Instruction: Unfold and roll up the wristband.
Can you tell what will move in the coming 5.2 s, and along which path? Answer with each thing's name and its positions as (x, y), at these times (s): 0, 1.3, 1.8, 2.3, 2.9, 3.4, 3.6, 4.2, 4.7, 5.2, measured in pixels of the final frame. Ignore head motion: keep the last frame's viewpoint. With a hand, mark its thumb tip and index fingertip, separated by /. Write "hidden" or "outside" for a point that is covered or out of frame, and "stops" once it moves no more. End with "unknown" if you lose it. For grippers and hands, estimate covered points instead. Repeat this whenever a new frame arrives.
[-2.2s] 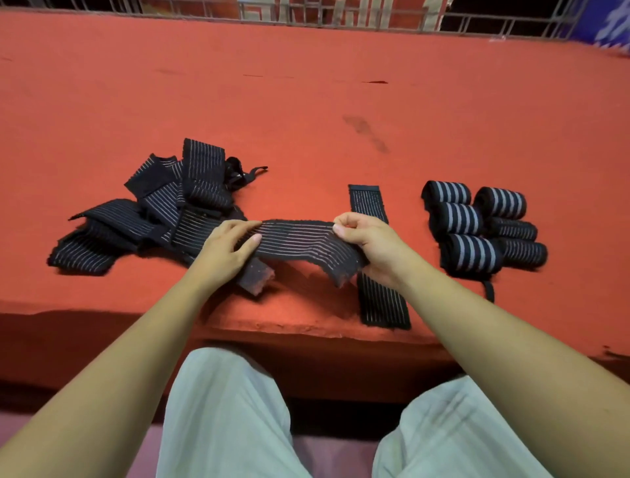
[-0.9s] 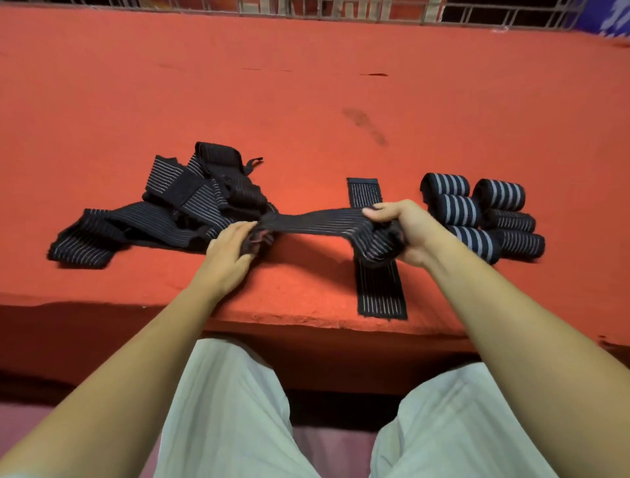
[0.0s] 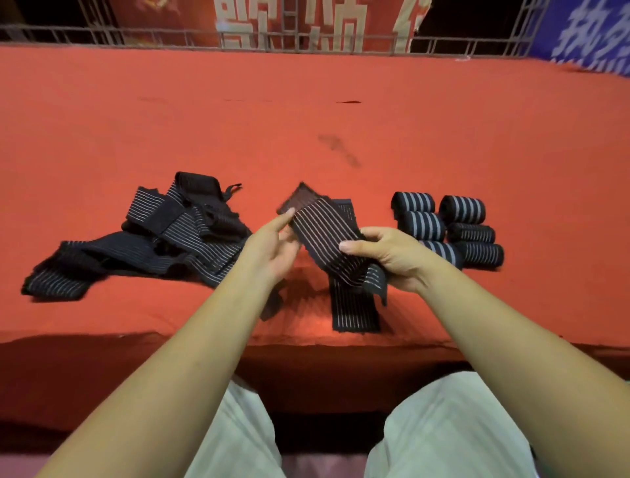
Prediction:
black pinstriped wristband with velcro patch: (333, 239) (331, 262) (343, 261) (316, 247) (317, 231) (323, 238) (327, 225) (363, 230) (354, 225) (348, 243)
left hand: (298, 214)/(308, 214) (291, 207)/(291, 215) (344, 246)/(345, 240) (319, 235)/(315, 229) (307, 225)/(317, 243) (311, 261)/(314, 260) (292, 252)/(301, 251) (334, 296)/(330, 293) (347, 303)/(329, 302) (344, 316)/(349, 260)
right hand: (341, 249)/(334, 245) (343, 278)/(345, 278) (340, 249)/(331, 249) (364, 226)/(357, 222) (363, 207)/(356, 207) (389, 178)/(388, 179) (403, 179)/(399, 179) (402, 172)/(398, 168) (376, 160)/(368, 152) (372, 171)/(364, 166)

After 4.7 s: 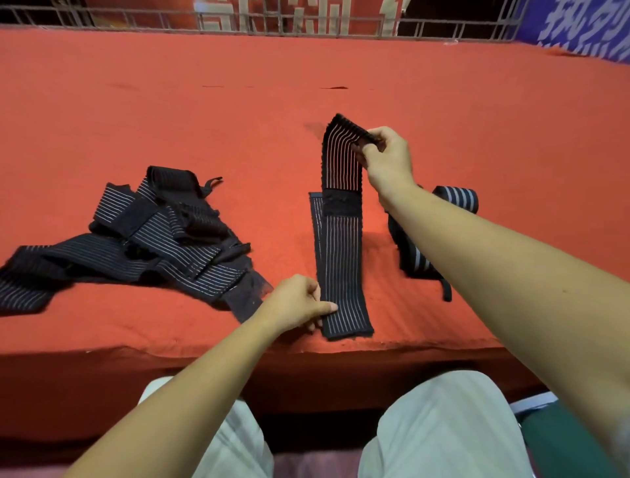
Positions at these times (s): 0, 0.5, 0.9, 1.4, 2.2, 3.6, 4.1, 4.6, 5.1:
black pinstriped wristband with velcro patch: (343, 222) (337, 240) (337, 253) (336, 258) (337, 257) (336, 255) stops
left hand: (337, 306)/(317, 306) (334, 320)/(338, 259) (338, 308)/(338, 260) (337, 304)/(338, 260) (314, 201)/(318, 196) (307, 192)/(309, 194) (311, 188)/(316, 187) (313, 197)/(317, 185) (317, 195)/(317, 191)
right hand: (366, 150)/(357, 142) (362, 162)/(353, 157) (339, 181)/(343, 178) (324, 189)/(330, 185) (338, 189)/(335, 193) (338, 189)/(338, 199) (329, 191)/(326, 188) stops

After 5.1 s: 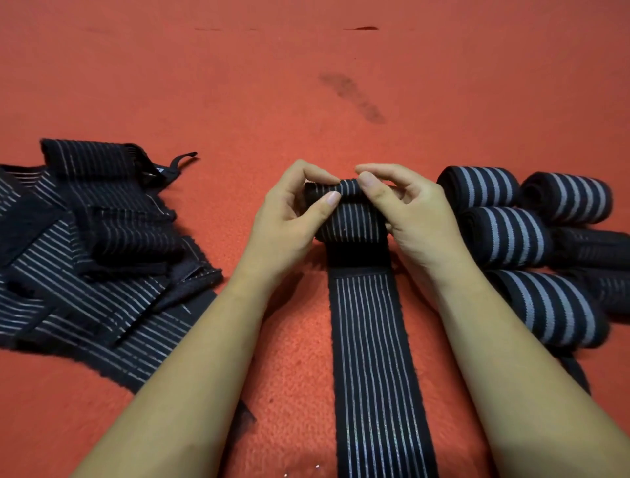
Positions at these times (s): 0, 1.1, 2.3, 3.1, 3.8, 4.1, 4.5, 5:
black pinstriped wristband with velcro patch: (364, 296) (352, 278) (340, 245) (339, 223) (344, 191) (350, 196) (374, 219) outside
left hand: (338, 194)/(337, 187) (337, 192)/(337, 182) (334, 194)/(336, 173) (325, 169)/(330, 201) (332, 189)/(336, 182) (343, 197)/(345, 177) (351, 226)/(348, 199) outside
right hand: (359, 183)/(355, 176) (357, 181)/(347, 181) (347, 193)/(342, 181) (342, 214)/(347, 182) (350, 207)/(353, 175) (355, 191)/(355, 170) (379, 239)/(393, 184) outside

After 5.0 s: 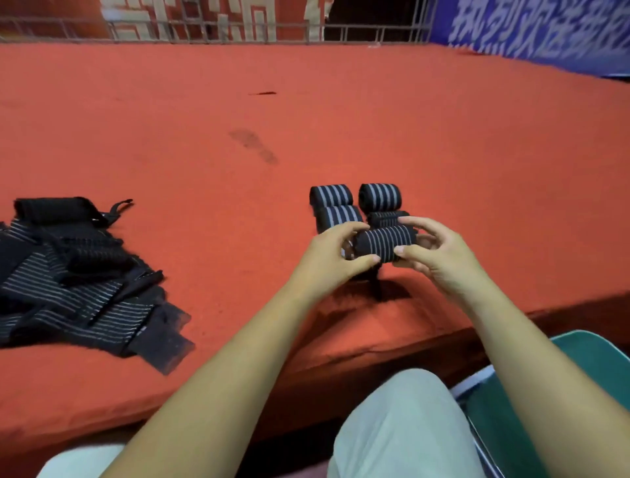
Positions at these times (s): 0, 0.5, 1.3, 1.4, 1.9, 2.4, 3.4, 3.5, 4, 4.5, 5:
black pinstriped wristband with velcro patch: (385, 242) (409, 269) (416, 270) stops
black wrist wrap with double grey stripe: hidden hidden (156, 330) (155, 336) (155, 303) (168, 310) (197, 295) (186, 289) (183, 287) (194, 287) (184, 300)
black wrist wrap with double grey stripe: hidden hidden hidden hidden hidden hidden hidden hidden (121, 287) (92, 302) (60, 310)
left hand: (376, 259)/(368, 230) (408, 281)/(385, 261) (126, 315)/(124, 299) (124, 330)/(124, 304) (150, 327)/(140, 290) (154, 320)/(150, 288) (207, 337)/(205, 284) (192, 309)/(203, 286) (84, 267)/(97, 271) (186, 311)/(177, 284) (145, 309)/(149, 285)
right hand: (396, 253)/(395, 225) (422, 274)/(423, 261) (165, 325)/(184, 297) (154, 336)/(179, 322) (157, 297)/(164, 296) (175, 302)/(185, 298) (216, 282)/(212, 282) (216, 285)/(208, 286) (238, 287)/(243, 287) (233, 277)/(230, 274) (194, 273)/(215, 280)

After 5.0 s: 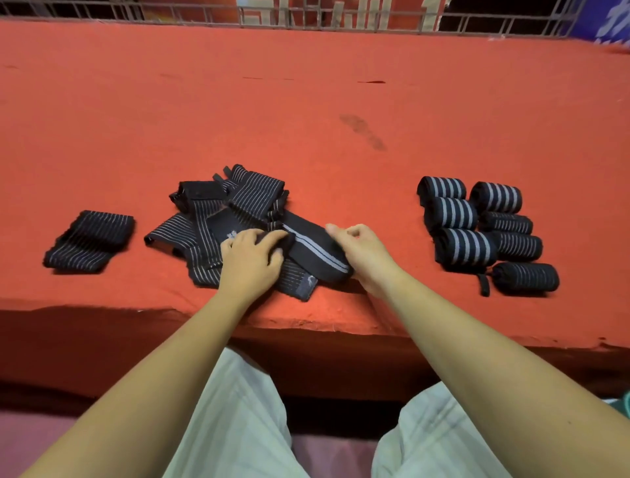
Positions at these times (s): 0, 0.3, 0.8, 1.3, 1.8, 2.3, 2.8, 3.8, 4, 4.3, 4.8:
black wrist wrap with double grey stripe: (313, 248) (322, 226) (338, 229) (409, 157) (406, 172) (382, 200) (393, 171) (379, 241) (374, 238) (375, 235) (389, 244)
black wrist wrap with double grey stripe: (236, 232) (237, 236) (249, 234) stops
left hand: (278, 249)/(281, 231) (294, 265)/(277, 229) (377, 252)/(385, 217) (406, 159)/(389, 162) (395, 169)/(386, 174) (381, 181)/(374, 200) (349, 179)/(340, 182) (366, 249)/(351, 219) (368, 257)/(359, 225) (371, 258)/(365, 234) (376, 267)/(370, 253)
right hand: (325, 227)/(339, 238) (353, 229)/(355, 230) (386, 255)/(377, 237) (425, 153)/(417, 152) (436, 163)/(424, 168) (384, 190)/(381, 190) (463, 155)/(458, 155) (392, 159)/(391, 164) (376, 176)/(382, 176) (378, 182)/(383, 181) (378, 220)/(375, 220)

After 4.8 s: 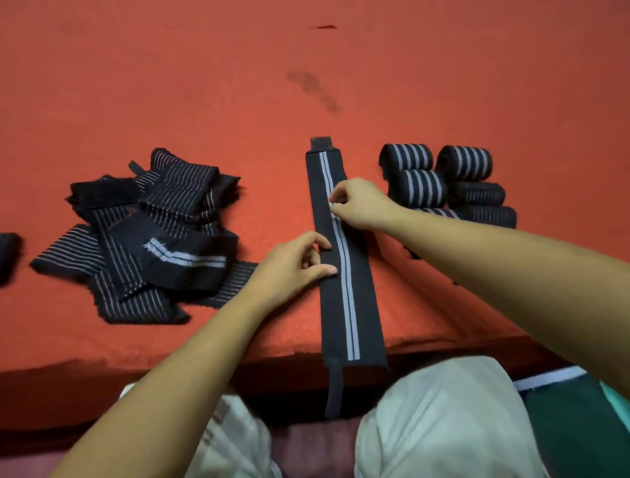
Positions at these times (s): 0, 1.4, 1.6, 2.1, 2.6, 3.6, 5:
black wrist wrap with double grey stripe: (344, 258) (318, 277) stops
black wrist wrap with double grey stripe: (182, 257) (215, 258) (205, 265) (194, 269) (193, 272) (216, 254) (250, 179)
left hand: (336, 269)/(328, 251) (174, 252)/(169, 249) (169, 256)/(168, 255) (163, 251)/(172, 264) (167, 249)/(165, 273) (160, 233)/(154, 234) (242, 244)/(243, 221)
right hand: (336, 206)/(333, 205) (252, 261)/(269, 247) (197, 243)/(232, 240) (191, 261)/(208, 237) (202, 258)/(206, 254) (239, 218)/(246, 216) (294, 130)/(293, 123)

